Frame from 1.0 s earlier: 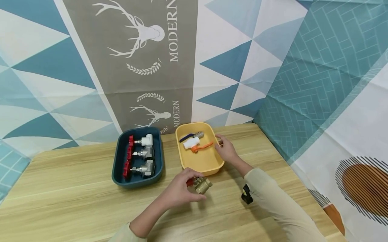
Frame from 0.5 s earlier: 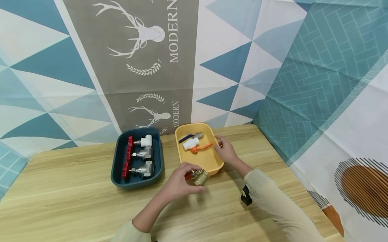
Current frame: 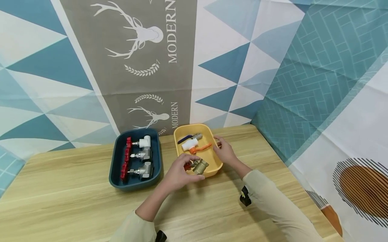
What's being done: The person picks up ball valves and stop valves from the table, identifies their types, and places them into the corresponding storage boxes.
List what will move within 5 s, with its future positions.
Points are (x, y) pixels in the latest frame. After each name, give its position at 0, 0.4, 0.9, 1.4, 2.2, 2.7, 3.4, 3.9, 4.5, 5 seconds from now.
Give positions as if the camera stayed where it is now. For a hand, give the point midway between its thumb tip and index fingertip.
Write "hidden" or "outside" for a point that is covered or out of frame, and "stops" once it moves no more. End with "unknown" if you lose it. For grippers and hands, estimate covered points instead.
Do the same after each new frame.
brass ball valve with red handle: (199, 166) (201, 159) (203, 152) (203, 150) (203, 153) (205, 154) stops
left hand: (199, 170) (202, 161) (204, 153) (204, 152) (203, 156) (203, 157) stops

